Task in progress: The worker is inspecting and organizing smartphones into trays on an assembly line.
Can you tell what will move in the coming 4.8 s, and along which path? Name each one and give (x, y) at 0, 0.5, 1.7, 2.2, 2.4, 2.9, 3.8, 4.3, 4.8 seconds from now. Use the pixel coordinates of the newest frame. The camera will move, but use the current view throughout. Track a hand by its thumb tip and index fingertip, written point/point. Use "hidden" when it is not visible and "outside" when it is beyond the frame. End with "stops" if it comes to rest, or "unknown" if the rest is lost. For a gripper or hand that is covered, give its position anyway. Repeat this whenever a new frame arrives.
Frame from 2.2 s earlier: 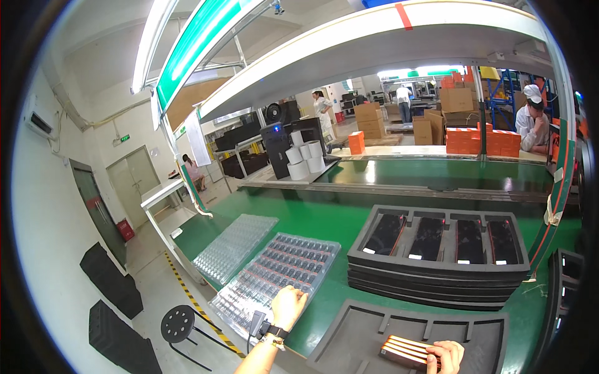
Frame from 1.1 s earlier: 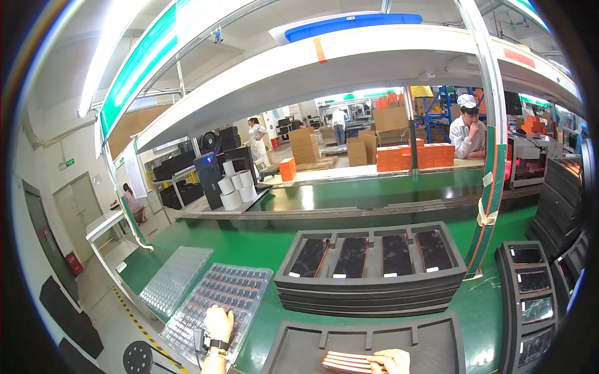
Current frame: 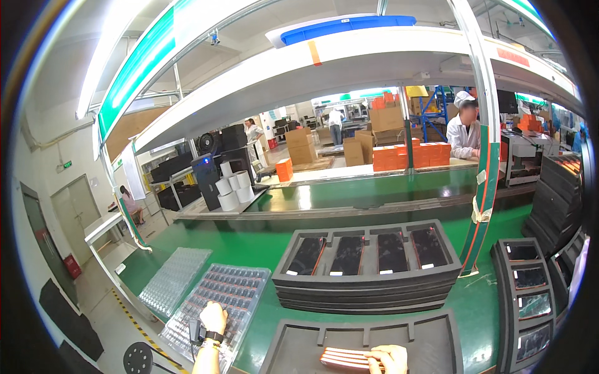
stack of orange-edged smartphones: (348, 359) (350, 359) (373, 364) stops
bunch of small orange SIM trays: hidden (261, 302) (380, 342) (380, 344) (379, 345) (377, 340) (377, 341) stops
left hand: (225, 313)/(218, 311) (265, 311)/(263, 307) (381, 350)/(385, 342) stops
right hand: (375, 361)/(373, 356) (375, 360)/(374, 355) (390, 348)/(391, 344) (388, 350)/(391, 345) (390, 349)/(393, 345) (408, 349)/(415, 348) (390, 367)/(393, 357) (394, 357)/(398, 348) (394, 352)/(398, 353)

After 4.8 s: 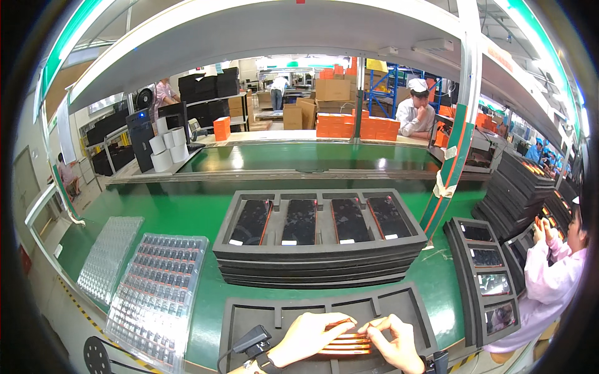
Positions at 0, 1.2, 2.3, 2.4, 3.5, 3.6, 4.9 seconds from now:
left hand: (350, 326)/(352, 320) (350, 326)/(349, 321) (343, 328)/(344, 320) (343, 328)/(345, 320) (345, 326)/(348, 305) (345, 326)/(348, 305) (347, 332)/(351, 301)
right hand: (370, 331)/(374, 332) (366, 342)/(368, 341) (368, 340)/(369, 338) (368, 341)/(368, 340) (373, 328)/(379, 330) (371, 331)/(377, 330) (351, 328)/(356, 325)

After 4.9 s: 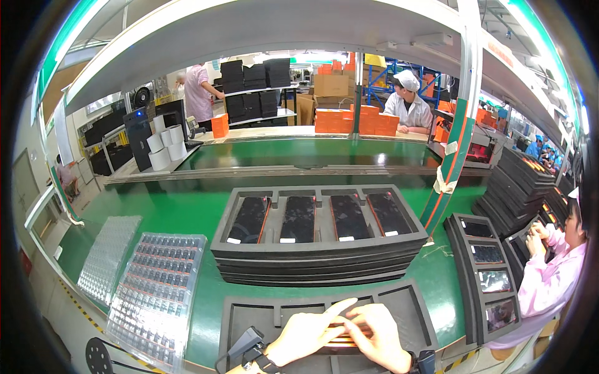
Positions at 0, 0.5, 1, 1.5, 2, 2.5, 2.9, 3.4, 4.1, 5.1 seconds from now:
stack of orange-edged smartphones: (343, 338) (348, 338) (346, 341) (340, 330) (321, 308) (328, 320) (326, 323) (326, 330) (390, 324) (491, 264)
black foam tray: (328, 327) (328, 327) (328, 327) (328, 327) (328, 327) (328, 327) (328, 327) (328, 327) (397, 316) (492, 264)
left hand: (346, 330)/(349, 298) (345, 329)/(352, 307) (343, 330)/(351, 311) (333, 349)/(325, 322) (323, 323)/(310, 315) (284, 329)/(282, 331) (288, 331)/(283, 329) (247, 339)/(242, 323) (197, 326)/(240, 301) (297, 335)/(315, 318)
right hand: (350, 326)/(355, 322) (365, 338)/(371, 332) (360, 354)/(362, 344) (357, 349)/(362, 337) (334, 340)/(346, 313) (370, 324)/(374, 309) (371, 328)/(378, 305) (399, 326)/(410, 301) (479, 344)/(471, 336) (511, 321)/(507, 318)

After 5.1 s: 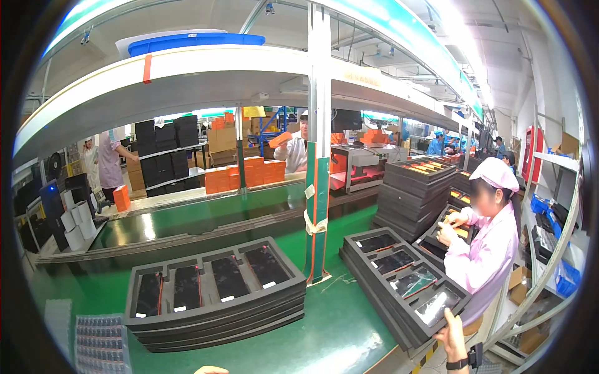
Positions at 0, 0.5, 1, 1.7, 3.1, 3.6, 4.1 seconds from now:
stack of orange-edged smartphones: (404, 272) (404, 272) (413, 281) (407, 273) stops
black foam tray: (404, 272) (404, 272) (413, 281) (407, 273) stops
black foam tray: (208, 281) (208, 281) (208, 281) (224, 327) outside stops
stack of orange-edged smartphones: (208, 281) (208, 281) (208, 281) (224, 329) hidden hidden hidden
left hand: outside/(223, 371) outside/(274, 373) (180, 353)/(182, 342) outside/(222, 365) unknown
right hand: (451, 311)/(446, 310) (444, 319)/(448, 317) (459, 323)/(457, 319) (373, 343)/(367, 324) (297, 365)/(300, 341) (275, 373)/(273, 358) outside/(262, 358)

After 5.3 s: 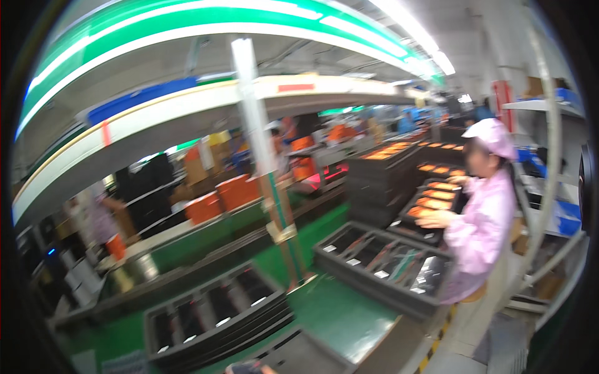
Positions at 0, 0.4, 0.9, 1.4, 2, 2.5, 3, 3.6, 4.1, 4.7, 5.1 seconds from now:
stack of orange-edged smartphones: (245, 368) outside outside outside stops
left hand: outside outside/(261, 372) outside outside outside outside outside outside outside outside outside
right hand: outside/(266, 369) (296, 364)/(288, 351) outside/(270, 373) outside/(265, 369) stops

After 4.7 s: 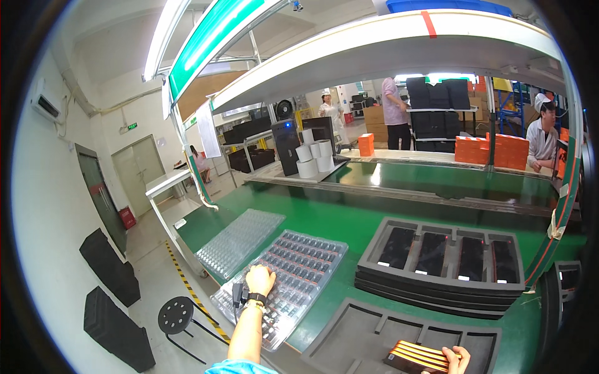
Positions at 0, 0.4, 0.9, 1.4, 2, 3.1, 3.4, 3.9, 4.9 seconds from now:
stack of orange-edged smartphones: (419, 358) (418, 358) (419, 355) (439, 352) (449, 347) (429, 362) (435, 363) stops
left hand: (274, 273)/(269, 273) (268, 271)/(264, 271) (271, 265)/(269, 265) (435, 343)/(441, 334) (438, 353)/(445, 346) (442, 353)/(446, 348) (441, 354)/(443, 350) (437, 353)/(442, 349) (441, 351)/(446, 346)
right hand: (428, 373)/(446, 349) (428, 373)/(446, 349) (426, 373)/(445, 350) (428, 372)/(460, 341) (452, 358)/(461, 340) (443, 356)/(448, 350) (453, 354)/(457, 346) (457, 353)/(459, 351) (446, 370)/(453, 363)

